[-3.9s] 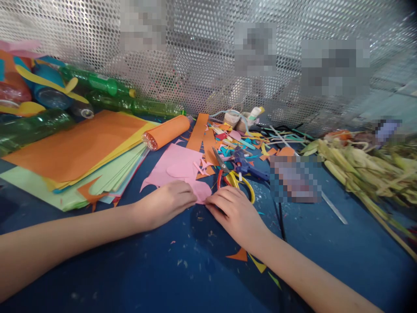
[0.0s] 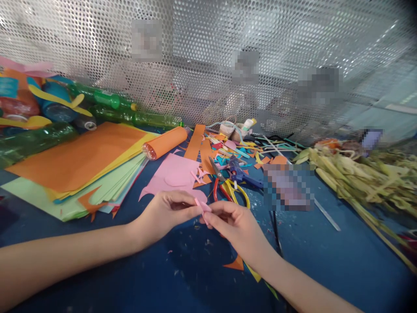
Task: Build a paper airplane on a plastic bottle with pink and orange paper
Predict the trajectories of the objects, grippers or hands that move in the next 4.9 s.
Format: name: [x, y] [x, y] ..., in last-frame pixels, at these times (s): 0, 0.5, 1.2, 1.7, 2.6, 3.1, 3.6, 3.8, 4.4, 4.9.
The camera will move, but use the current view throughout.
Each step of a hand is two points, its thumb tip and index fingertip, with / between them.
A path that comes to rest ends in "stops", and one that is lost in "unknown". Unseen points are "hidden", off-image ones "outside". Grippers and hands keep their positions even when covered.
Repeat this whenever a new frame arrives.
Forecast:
small rolled pink paper tube: [203, 210] [205, 209] [193, 189] stops
blue hot glue gun: [238, 173] [238, 173] [238, 172] [236, 178] [229, 199] [228, 202] [229, 202] [228, 203] [229, 203] [228, 208]
left hand: [203, 210]/[205, 212] [203, 212]/[206, 213] [197, 196]/[195, 202] [194, 193]/[194, 201] [193, 194]/[195, 199] [191, 192]/[192, 199] [192, 193]/[192, 201] [192, 192]/[194, 198] [192, 193]/[193, 200] [191, 190]/[193, 194]
right hand: [205, 215]/[201, 216] [204, 218]/[202, 222] [247, 184]/[244, 172] unknown

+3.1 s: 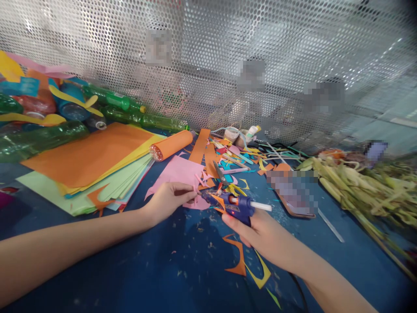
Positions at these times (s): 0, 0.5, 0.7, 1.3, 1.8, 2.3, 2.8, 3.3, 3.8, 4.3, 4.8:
blue hot glue gun: [235, 205] [236, 205] [234, 206] [235, 206] [235, 211] [237, 207] [237, 209] [237, 209] [245, 200] [244, 181] [246, 183]
right hand: [224, 217]/[236, 236] [224, 215]/[234, 233] [224, 217]/[235, 237] [225, 214]/[223, 224] [225, 221]/[217, 213] [225, 215]/[220, 214] [227, 220]/[217, 210] [226, 217]/[216, 206] [233, 208]/[228, 211] [257, 189]/[250, 180] [256, 190]/[250, 173]

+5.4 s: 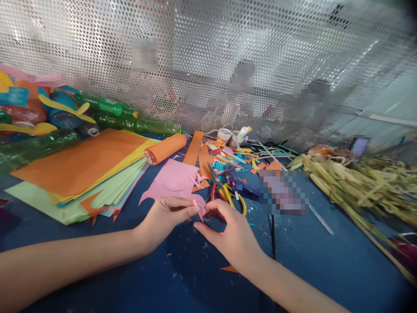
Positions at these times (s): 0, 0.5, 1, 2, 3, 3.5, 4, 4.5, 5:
left hand: [201, 210]/[203, 213] [202, 215]/[205, 214] [199, 212]/[200, 211] [193, 216]/[203, 215] [196, 213]/[201, 210] [195, 216]/[200, 213] [196, 214]/[198, 211] [195, 211]/[199, 216] [195, 210]/[198, 215]
right hand: [199, 224]/[204, 217] [203, 217]/[203, 217] [207, 218]/[201, 216] [208, 213]/[201, 212] [204, 218]/[199, 214] [204, 220]/[200, 215] [205, 218]/[201, 218] [202, 219]/[199, 222] [203, 223]/[199, 219]

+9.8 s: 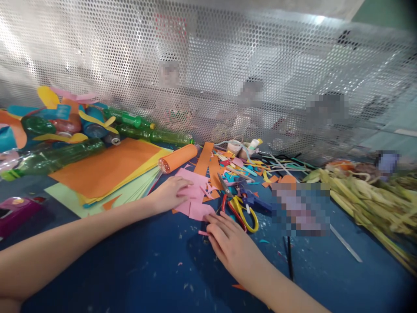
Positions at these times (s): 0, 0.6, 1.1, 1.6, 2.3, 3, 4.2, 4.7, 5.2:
small rolled pink paper tube: [204, 233] [214, 214] [214, 220] [210, 227] [204, 227] [201, 227] [202, 223] [203, 214] [197, 207]
rounded pink paper wing cutout: [202, 212] [203, 216] [203, 248] [204, 244] [207, 245] [206, 245] [202, 240] stops
left hand: [189, 196]/[193, 184] [197, 219]/[202, 209] [202, 238]/[213, 219] [200, 236]/[202, 235] [206, 285]/[208, 260] [204, 285]/[207, 262] [199, 230]/[204, 222] [196, 213]/[202, 214] [193, 207]/[198, 211]
right hand: [212, 235]/[204, 235] [221, 221]/[218, 220] [219, 224]/[218, 223] [216, 229]/[214, 228] [210, 232]/[203, 228] [208, 229]/[202, 227] [212, 228]/[209, 227] [232, 212]/[236, 211] [245, 222]/[237, 215]

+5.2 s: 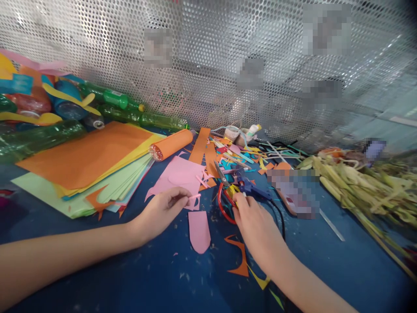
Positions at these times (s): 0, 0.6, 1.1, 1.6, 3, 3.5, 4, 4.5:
small rolled pink paper tube: [194, 197] [186, 186] [191, 184] [194, 192] [203, 217] [211, 205] [213, 203] [209, 204]
red and yellow scissors: [227, 190] [227, 189] [228, 216] [221, 222] [229, 195] stops
left hand: [189, 197]/[194, 201] [189, 188]/[192, 186] [191, 186]/[192, 190] [193, 194]/[194, 197] [199, 220]/[204, 218] [198, 233]/[199, 237] [193, 195]/[202, 188] [206, 220]/[210, 217]
right hand: [242, 210]/[235, 203] [226, 204]/[229, 193] [216, 232]/[219, 211] [206, 243]/[216, 215] [213, 217]/[207, 214] [224, 208]/[220, 209] [225, 208]/[220, 207] [222, 204]/[213, 201]

